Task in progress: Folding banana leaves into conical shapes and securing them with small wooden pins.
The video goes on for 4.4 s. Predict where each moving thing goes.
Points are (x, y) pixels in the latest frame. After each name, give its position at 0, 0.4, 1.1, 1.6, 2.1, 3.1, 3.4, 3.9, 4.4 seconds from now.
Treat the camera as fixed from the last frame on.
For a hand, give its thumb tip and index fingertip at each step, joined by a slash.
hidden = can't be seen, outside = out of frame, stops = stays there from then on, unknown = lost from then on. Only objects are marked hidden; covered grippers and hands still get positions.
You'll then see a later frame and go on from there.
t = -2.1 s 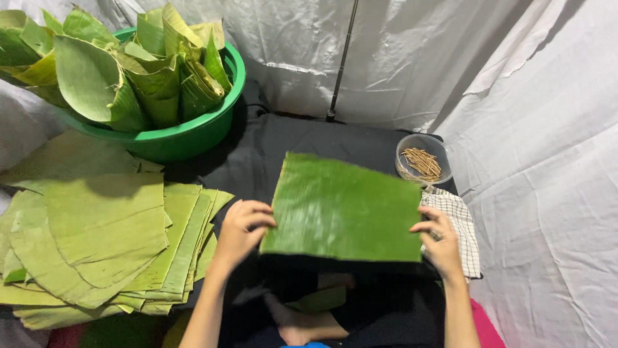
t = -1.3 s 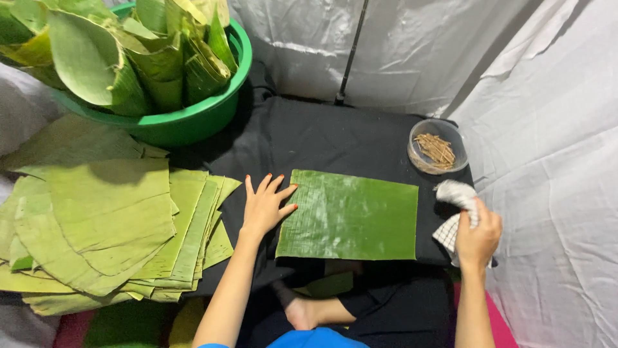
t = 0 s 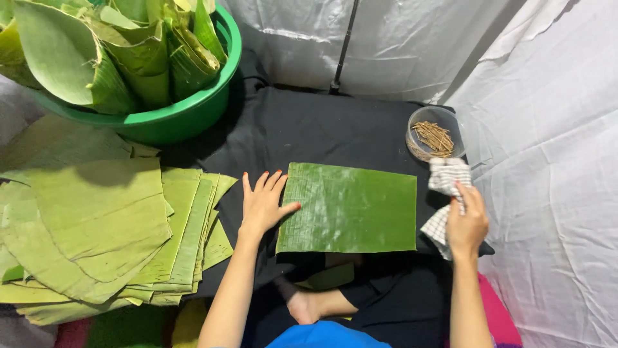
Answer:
green banana leaf sheet: (350, 209) (350, 209) (345, 213) (345, 214) (344, 215) (341, 219) (339, 217) (349, 145) (344, 199)
white checkered cloth: (447, 201) (456, 203) (454, 214) stops
left hand: (301, 206)/(285, 177) (291, 196)/(283, 184) (286, 196)/(281, 193) (287, 199)/(280, 181) (282, 199)/(279, 177) (281, 197)/(276, 175) (281, 197)/(274, 173) (279, 146)/(279, 138) (285, 213)/(290, 208)
right hand: (454, 202)/(456, 185) (443, 201)/(448, 189) (393, 203)/(416, 187) (396, 204)/(416, 193) (390, 212)/(415, 195) (389, 212)/(409, 179) (390, 200)/(409, 187) (459, 165)/(464, 154) (423, 221)/(413, 213)

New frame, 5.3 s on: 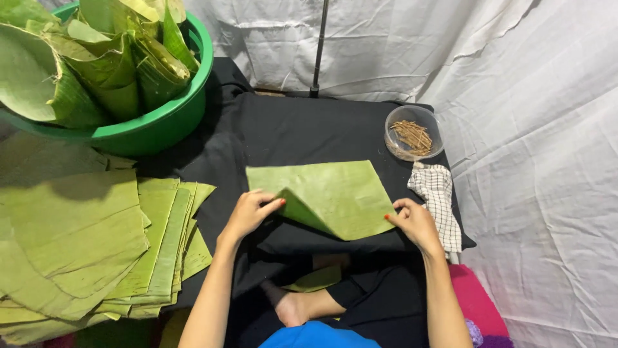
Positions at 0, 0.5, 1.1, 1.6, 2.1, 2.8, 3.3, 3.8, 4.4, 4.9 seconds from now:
green banana leaf sheet: (326, 196) (333, 188) (322, 200) (333, 202) (340, 196) (344, 192) (349, 182) (340, 186) (354, 170) (397, 124)
left hand: (280, 202)/(277, 209) (310, 168)/(316, 176) (302, 175)/(306, 186) (329, 194)/(327, 187) (305, 209)/(311, 197) (323, 189)/(325, 189) (333, 195)/(340, 193) (340, 215)/(332, 206) (360, 201)/(347, 190) (399, 138)/(395, 131)
right hand: (388, 218)/(395, 210) (364, 226)/(359, 224) (340, 248)/(340, 241) (351, 233)/(346, 182) (353, 232)/(351, 201) (347, 235)/(348, 216) (345, 228)/(356, 218) (339, 229)/(350, 218) (357, 211)/(365, 187) (433, 158)/(429, 137)

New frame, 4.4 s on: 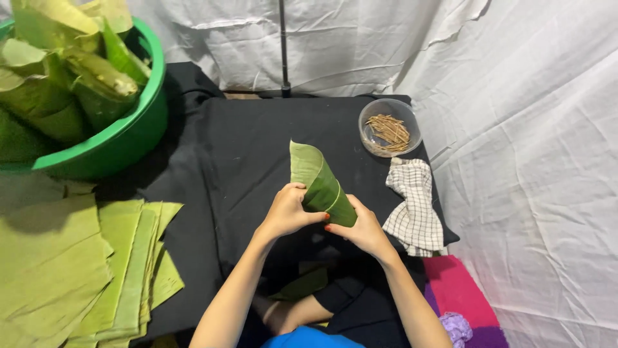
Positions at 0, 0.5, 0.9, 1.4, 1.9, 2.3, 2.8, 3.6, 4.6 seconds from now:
green banana leaf sheet: (322, 186) (364, 135) (370, 133) (370, 131) (371, 132) (370, 132) (368, 131) (270, 213) (270, 222)
small wooden pin: hidden hidden hidden hidden hidden hidden (389, 102) (293, 227) hidden
left hand: (328, 220)/(314, 207) (366, 150)/(362, 142) (366, 147)/(363, 138) (368, 145)/(366, 135) (368, 146)/(367, 136) (367, 147)/(367, 137) (366, 145)/(364, 135) (288, 231)/(282, 221) (294, 238)/(288, 230)
right hand: (327, 228)/(335, 201) (403, 169)/(398, 146) (404, 116)/(401, 112) (385, 126)/(386, 124) (396, 112)/(389, 106) (396, 113)/(391, 106) (397, 106)/(391, 98) (307, 227)/(300, 224) (305, 229)/(300, 231)

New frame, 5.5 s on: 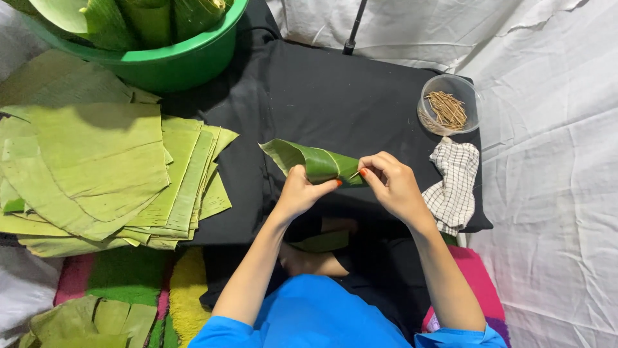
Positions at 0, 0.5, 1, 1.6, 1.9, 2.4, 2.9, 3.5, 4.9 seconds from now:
green banana leaf sheet: (321, 164) (323, 166) (325, 167) (325, 164) (325, 163) (323, 167) (318, 159) (321, 158) (334, 160)
small wooden pin: (354, 175) (355, 177) (355, 178) (352, 178) (351, 177) (341, 180) hidden hidden (345, 164)
left hand: (342, 187)/(339, 174) (341, 188)/(340, 172) (344, 188)/(341, 174) (345, 185)/(343, 173) (343, 181)/(341, 171) (332, 182)/(328, 173) (325, 178)/(319, 165) (316, 169)/(301, 148) (320, 170)/(319, 164)
right hand: (363, 171)/(358, 169) (362, 173)/(357, 170) (362, 174)/(358, 172) (358, 178)/(354, 174) (360, 174)/(356, 171) (370, 184)/(368, 171) (377, 178)/(376, 170) (380, 179)/(386, 169) (382, 181)/(382, 176)

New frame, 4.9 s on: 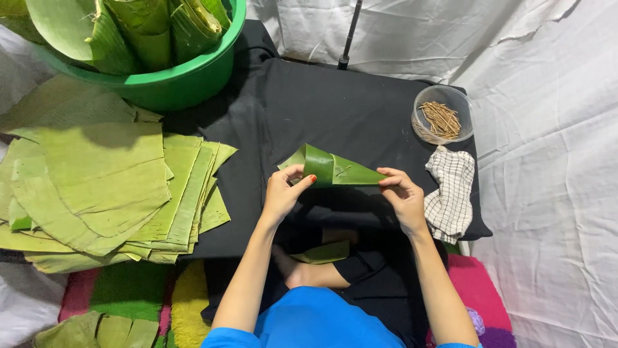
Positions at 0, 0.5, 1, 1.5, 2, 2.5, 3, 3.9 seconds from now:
green banana leaf sheet: (330, 168) (329, 165) (322, 163) (324, 165) (330, 168) (326, 171) (322, 184) (329, 157)
left hand: (318, 179)/(316, 173) (324, 183)/(320, 174) (318, 186)/(315, 174) (307, 172)/(301, 162) (312, 181)/(309, 166) (302, 171)/(284, 152) (297, 184)/(293, 160) (312, 197)/(294, 142)
right hand: (378, 187)/(378, 182) (380, 184)/(384, 180) (374, 185)/(377, 176) (377, 188)/(384, 184) (366, 196)/(374, 167) (366, 196)/(367, 181) (360, 203)/(358, 182) (338, 200)/(354, 162)

